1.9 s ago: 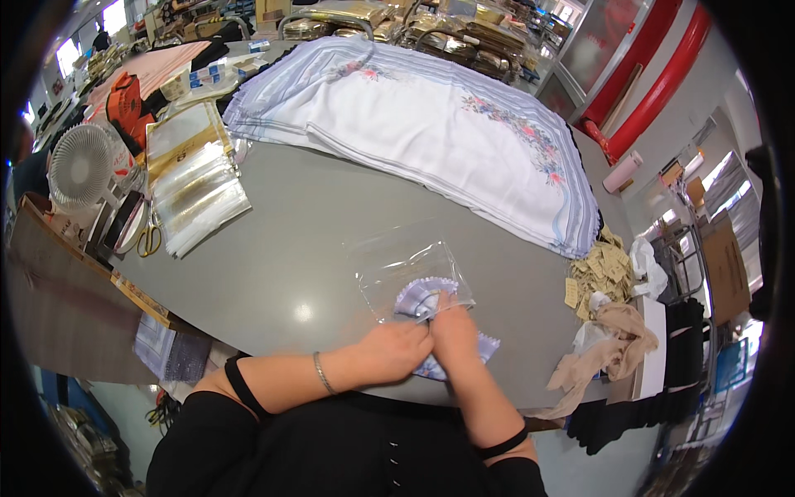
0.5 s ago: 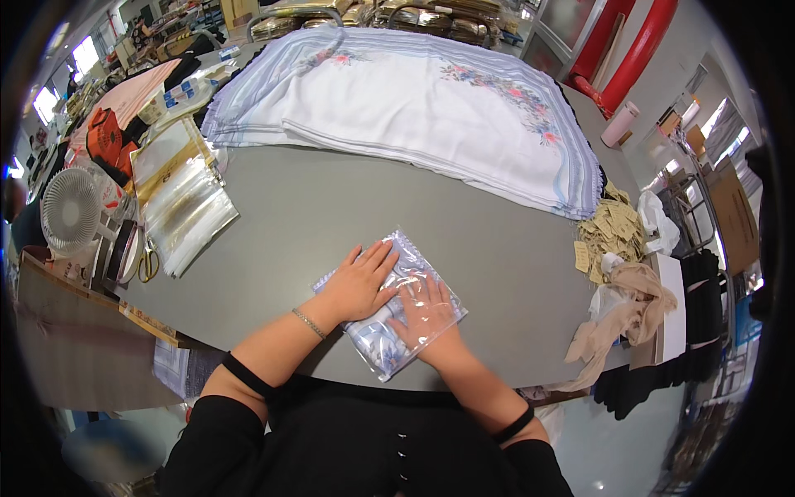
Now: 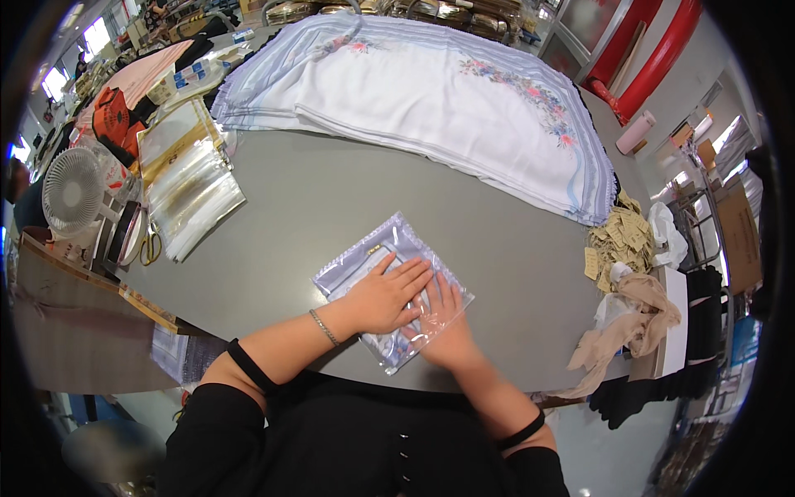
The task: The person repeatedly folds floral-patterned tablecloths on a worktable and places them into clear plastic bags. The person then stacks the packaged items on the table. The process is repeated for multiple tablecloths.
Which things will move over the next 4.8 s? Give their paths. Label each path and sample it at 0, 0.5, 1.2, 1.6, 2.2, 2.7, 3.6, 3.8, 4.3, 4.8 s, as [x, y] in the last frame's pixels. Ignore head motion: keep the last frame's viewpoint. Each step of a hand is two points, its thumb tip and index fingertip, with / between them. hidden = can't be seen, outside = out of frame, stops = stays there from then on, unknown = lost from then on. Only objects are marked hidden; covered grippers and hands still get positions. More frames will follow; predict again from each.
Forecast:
lavender floral tablecloth: [383, 286] [384, 273] [389, 271] [387, 272] [253, 380] [172, 341] [155, 344] stops
clear plastic bag: [393, 291] [390, 279] [392, 276] [390, 277] [253, 380] [172, 341] [155, 344] stops
left hand: [419, 312]/[427, 273] [422, 307]/[429, 266] [428, 312]/[438, 277] [434, 306]/[442, 268] [224, 393]/[230, 378] [189, 349]/[188, 347] [138, 293]/[143, 292] [180, 245]/[183, 243] [262, 204]/[265, 201] [272, 207]/[274, 205]
right hand: [405, 331]/[417, 290] [416, 327]/[423, 287] [397, 367]/[396, 361] [467, 285]/[467, 269] [297, 339]/[267, 305] [339, 303]/[326, 276] [432, 155]/[437, 155] [432, 147]/[434, 146] [423, 148]/[429, 147] [421, 146]/[426, 148]

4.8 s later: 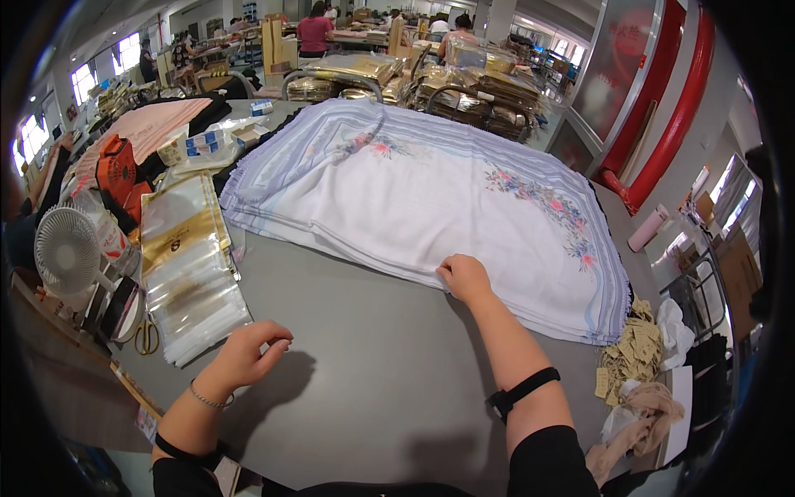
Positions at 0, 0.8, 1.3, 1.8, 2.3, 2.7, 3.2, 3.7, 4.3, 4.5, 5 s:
lavender floral tablecloth: [425, 205] [425, 188] [453, 183] [438, 225] [461, 211] [409, 243] [404, 233] [409, 267] [401, 266] [419, 209] [433, 241]
left hand: [285, 344]/[287, 341] [351, 266]/[346, 230] [368, 249]/[370, 241] [219, 254]/[220, 242] [250, 276]/[250, 270] [197, 283]/[197, 279] [155, 246]/[152, 243] [183, 318]/[186, 315] [172, 250]/[172, 247] [178, 213]/[182, 213] [213, 329]/[222, 319]
right hand: [441, 271]/[446, 274] [471, 223]/[473, 223] [601, 195]/[601, 194] [521, 311]/[519, 309] [683, 253]/[686, 250] [623, 361]/[626, 363] [625, 299]/[624, 295] [576, 371]/[573, 366] [591, 329]/[593, 331] [619, 292]/[620, 287] [652, 302]/[651, 297]

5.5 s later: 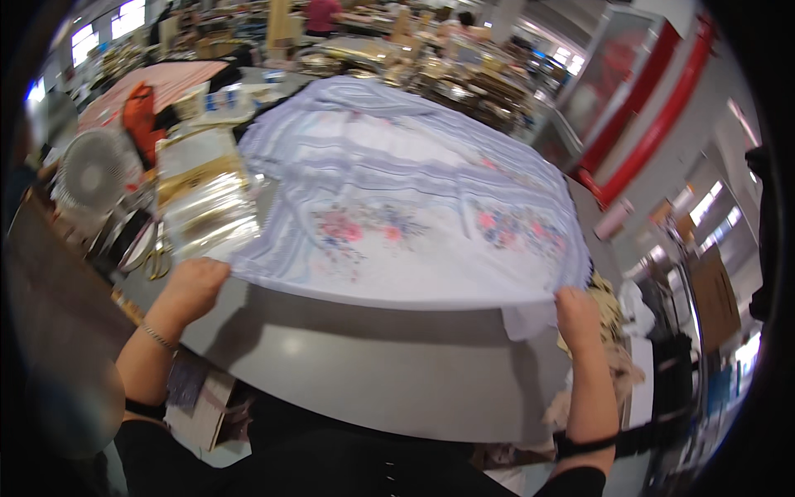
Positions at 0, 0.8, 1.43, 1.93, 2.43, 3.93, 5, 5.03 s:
lavender floral tablecloth: [416, 246] [437, 152] [543, 184] [474, 199] [441, 195] [409, 354] [387, 347] [387, 347]
left hand: [217, 279]/[220, 276] [313, 218]/[323, 213] [414, 240]/[411, 227] outside outside [241, 367]/[235, 363] [261, 351]/[259, 346] [262, 352]/[260, 346]
right hand: [559, 301]/[561, 301] [598, 50]/[600, 59] [699, 89]/[698, 89] [706, 158]/[701, 157] unknown

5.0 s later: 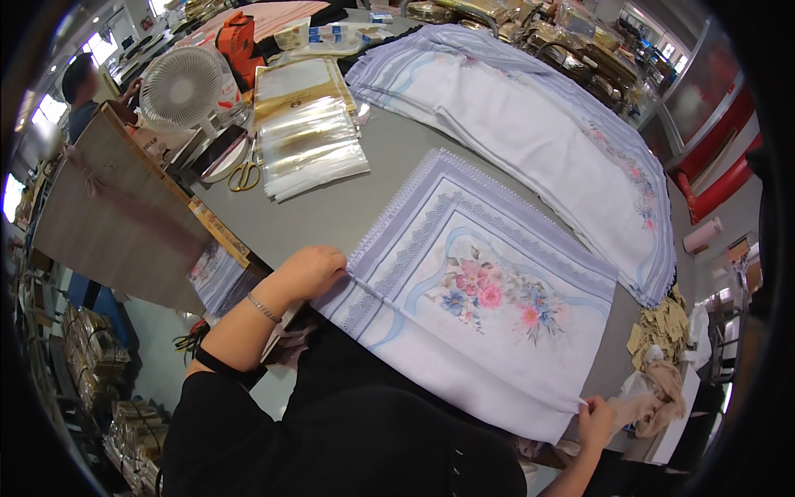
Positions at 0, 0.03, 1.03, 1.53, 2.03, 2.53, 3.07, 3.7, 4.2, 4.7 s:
lavender floral tablecloth: [472, 298] [471, 298] [474, 297] [475, 300] [473, 300] [476, 298] [604, 174] [633, 158] [580, 201] [621, 134]
left hand: [340, 277]/[339, 271] [341, 277]/[340, 271] [335, 286]/[333, 284] [319, 310]/[320, 306] [328, 321]/[328, 313] [361, 276]/[361, 273] [404, 12]/[406, 3] unknown

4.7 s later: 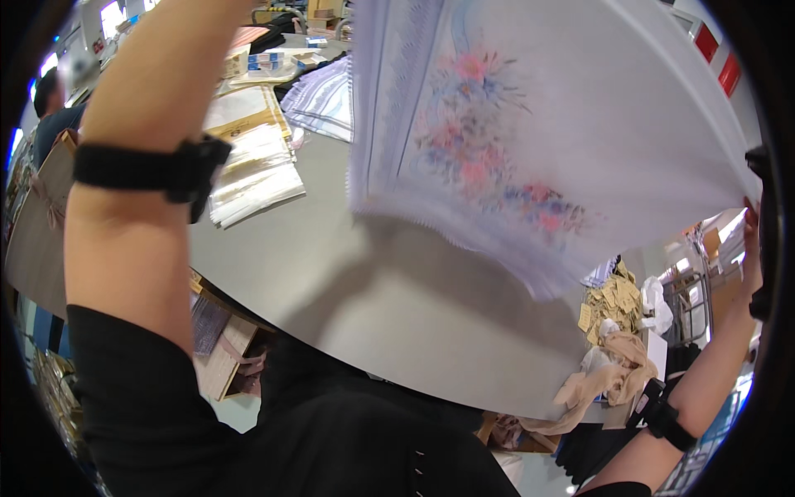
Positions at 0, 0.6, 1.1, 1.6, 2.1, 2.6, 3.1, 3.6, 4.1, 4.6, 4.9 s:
lavender floral tablecloth: [534, 130] [437, 311] [439, 314] [434, 305] [445, 293] [444, 296] [444, 297] [445, 305] [444, 287] stops
left hand: outside [213, 299]/[223, 285] [309, 239]/[303, 244] [317, 272]/[311, 265] [308, 256]/[301, 254] [296, 272]/[291, 266] [312, 321]/[320, 294] [307, 226]/[307, 223] [346, 216]/[343, 205] [357, 243]/[355, 219] [350, 232]/[340, 228]
right hand: [756, 201]/[752, 190] [585, 458]/[595, 450] [551, 372]/[551, 366] [535, 377]/[542, 362] [535, 374]/[546, 351] [534, 390]/[540, 371] [508, 409]/[520, 391] [565, 369]/[566, 369] [559, 315]/[563, 317] [544, 340]/[558, 337] [551, 340]/[551, 341]

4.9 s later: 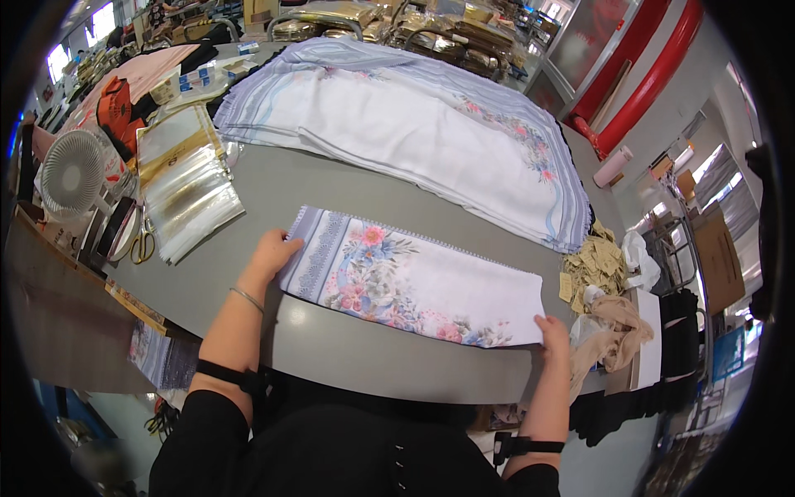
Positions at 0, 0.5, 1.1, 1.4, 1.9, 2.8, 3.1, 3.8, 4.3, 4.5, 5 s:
lavender floral tablecloth: [414, 281] [380, 271] [426, 275] [425, 287] [426, 316] [464, 326] [468, 321] [467, 322] [466, 320] [465, 319] [423, 320]
clear plastic bag: hidden hidden hidden hidden hidden hidden [198, 204] [190, 197] [192, 195] [251, 204] [372, 255]
left hand: [300, 241]/[291, 238] [303, 248]/[296, 242] [444, 287]/[444, 262] [402, 333]/[415, 291] [427, 306]/[436, 277] [233, 216]/[234, 214] [188, 232]/[188, 233] [174, 214]/[175, 204] [172, 204]/[173, 199] [252, 248]/[252, 244] [350, 320]/[346, 316]
right hand: [533, 316]/[534, 316] [402, 286]/[413, 263] [456, 286]/[448, 281] [453, 298]/[456, 287] [469, 297]/[469, 279] [452, 328]/[460, 294] [459, 322]/[468, 290] [460, 318]/[470, 291] [456, 320]/[469, 292] [454, 319]/[465, 292] [412, 316]/[419, 292]

